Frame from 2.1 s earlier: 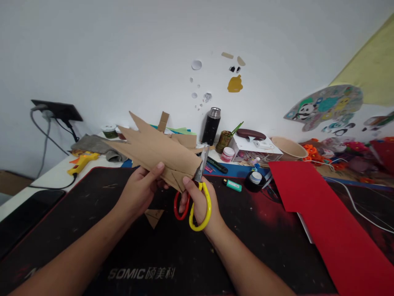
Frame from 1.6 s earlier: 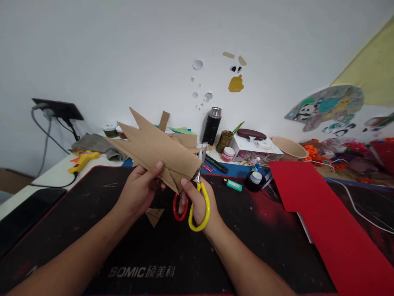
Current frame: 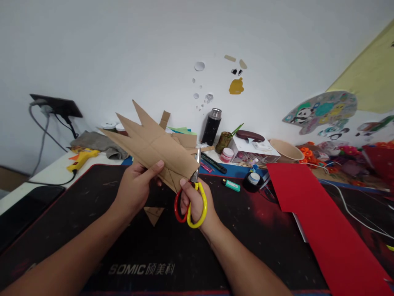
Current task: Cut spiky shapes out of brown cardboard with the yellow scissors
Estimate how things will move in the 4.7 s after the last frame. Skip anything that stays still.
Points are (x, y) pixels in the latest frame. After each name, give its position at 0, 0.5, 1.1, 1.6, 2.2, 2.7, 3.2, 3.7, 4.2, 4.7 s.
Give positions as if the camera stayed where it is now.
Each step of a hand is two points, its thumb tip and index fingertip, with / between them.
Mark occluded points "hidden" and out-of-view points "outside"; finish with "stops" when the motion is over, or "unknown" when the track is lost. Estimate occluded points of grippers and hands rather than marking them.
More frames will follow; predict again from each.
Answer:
spiky brown cardboard cutout: (155, 146) (160, 153) (146, 144) (164, 154) (176, 155) (184, 152) (180, 155) (179, 156) (178, 157) (184, 151)
scissors with yellow and red handles: (194, 186) (194, 187) (180, 197) (201, 180) (194, 185) (199, 181) (193, 185) (191, 188) (188, 190) (199, 182)
small triangular cardboard scrap: hidden (176, 182) (160, 190) (152, 198) stops
left hand: (167, 162)/(163, 163) (156, 156)/(150, 159) (146, 152)/(144, 153) (164, 163)/(162, 168) (159, 161)/(164, 168) (167, 165)/(167, 167) (173, 168)/(173, 170) (169, 169)/(173, 166) (167, 171)/(170, 165) (180, 176)/(178, 171)
right hand: (179, 177)/(184, 190) (181, 176)/(185, 187) (163, 191)/(167, 194) (193, 166)/(186, 181) (179, 178)/(186, 188) (185, 172)/(190, 184) (179, 176)/(183, 188) (175, 180)/(179, 190) (173, 181)/(178, 192) (184, 173)/(187, 184)

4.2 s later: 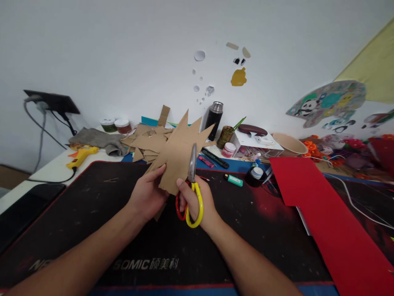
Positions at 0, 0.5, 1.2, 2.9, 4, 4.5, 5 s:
spiky brown cardboard cutout: (180, 152) (185, 146) (191, 143) (181, 152) (190, 150) (189, 151) (187, 154)
scissors with yellow and red handles: (191, 186) (201, 177) (205, 174) (202, 175) (208, 171) (207, 172) (205, 173)
small triangular cardboard scrap: (158, 215) (158, 215) (158, 215) (158, 215) (156, 195) hidden hidden
small triangular cardboard scrap: (154, 194) (154, 194) (154, 194) (154, 194) (161, 188) hidden hidden
left hand: (168, 167)/(171, 161) (182, 171)/(180, 167) (170, 163)/(170, 174) (163, 165)/(163, 168) (160, 189)/(152, 189) (161, 198)/(162, 193) (141, 171)/(139, 171)
right hand: (175, 177)/(180, 188) (186, 169)/(189, 179) (191, 166)/(195, 177) (187, 168)/(192, 178) (196, 161)/(200, 176) (194, 162)/(198, 177) (191, 164)/(196, 177)

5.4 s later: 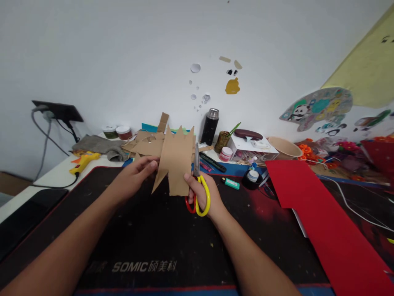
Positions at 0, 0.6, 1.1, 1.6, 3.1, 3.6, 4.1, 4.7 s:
spiky brown cardboard cutout: (177, 160) (155, 148) (121, 140) (129, 141) (126, 141) (126, 140) (125, 139) (121, 139)
scissors with yellow and red handles: (198, 179) (191, 184) (188, 184) (183, 188) (176, 194) (175, 194) stops
left hand: (159, 162)/(161, 163) (153, 156)/(149, 165) (119, 149)/(118, 147) (137, 149)/(133, 153) (144, 153)/(136, 158) (143, 153)/(136, 157) (141, 153)/(134, 156) (139, 152)/(132, 157)
right hand: (181, 173)/(187, 181) (178, 175)/(179, 185) (187, 177)/(170, 180) (173, 184)/(166, 187) (159, 199)/(160, 196) (159, 200)/(160, 196) (157, 202)/(160, 197) (155, 206)/(158, 199)

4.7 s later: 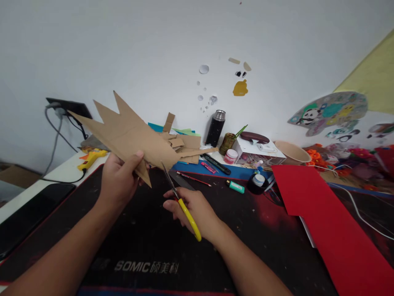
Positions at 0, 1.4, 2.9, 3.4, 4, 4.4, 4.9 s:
right hand: (159, 206)/(162, 198) (159, 204)/(162, 198) (160, 203)/(162, 198) (160, 204)/(162, 198) (160, 202)/(162, 198) (162, 200)/(162, 202) (164, 199)/(168, 206)

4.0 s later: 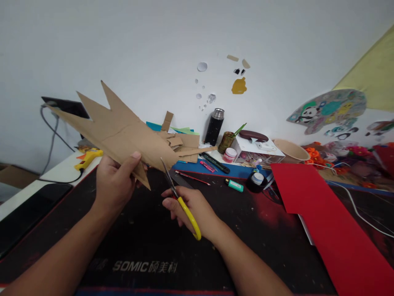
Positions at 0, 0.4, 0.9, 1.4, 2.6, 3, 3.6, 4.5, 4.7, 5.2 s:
spiky brown cardboard cutout: (122, 134) (125, 135) (129, 137) (131, 139) (127, 139) (129, 140) (133, 142) (136, 143) (133, 142) (136, 144)
left hand: (144, 152)/(133, 153) (145, 152)/(135, 155) (148, 152)/(138, 157) stops
right hand: (159, 202)/(160, 198) (160, 199)/(161, 201) (162, 198)/(167, 205) (167, 198)/(169, 206) (154, 217)/(164, 201) (155, 206)/(163, 203) (164, 198)/(174, 209) (166, 201)/(171, 210) (160, 203)/(166, 208) (156, 206)/(162, 204)

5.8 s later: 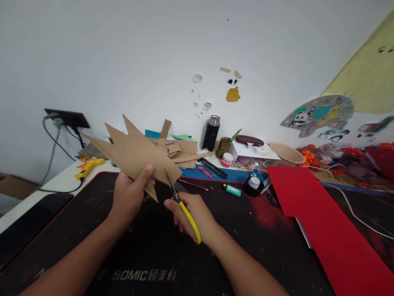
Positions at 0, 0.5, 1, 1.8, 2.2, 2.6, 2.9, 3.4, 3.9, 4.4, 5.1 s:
spiky brown cardboard cutout: (137, 155) (140, 156) (140, 156) (140, 155) (138, 153) (140, 155) (140, 155) (144, 157) (146, 157) stops
left hand: (154, 165)/(148, 173) (157, 165)/(149, 171) (156, 165)/(149, 171) (155, 165)/(148, 172) (152, 164)/(146, 173) (154, 164)/(147, 173) (155, 165)/(148, 173) (158, 166)/(151, 171) (159, 165)/(153, 173) (123, 148)/(133, 148) (150, 161)/(147, 156)
right hand: (163, 203)/(170, 213) (166, 203)/(171, 214) (169, 204)/(171, 215) (161, 210)/(166, 214) (150, 231)/(163, 211) (158, 210)/(165, 213) (160, 209)/(167, 213) (162, 206)/(169, 212) (166, 204)/(171, 210) stops

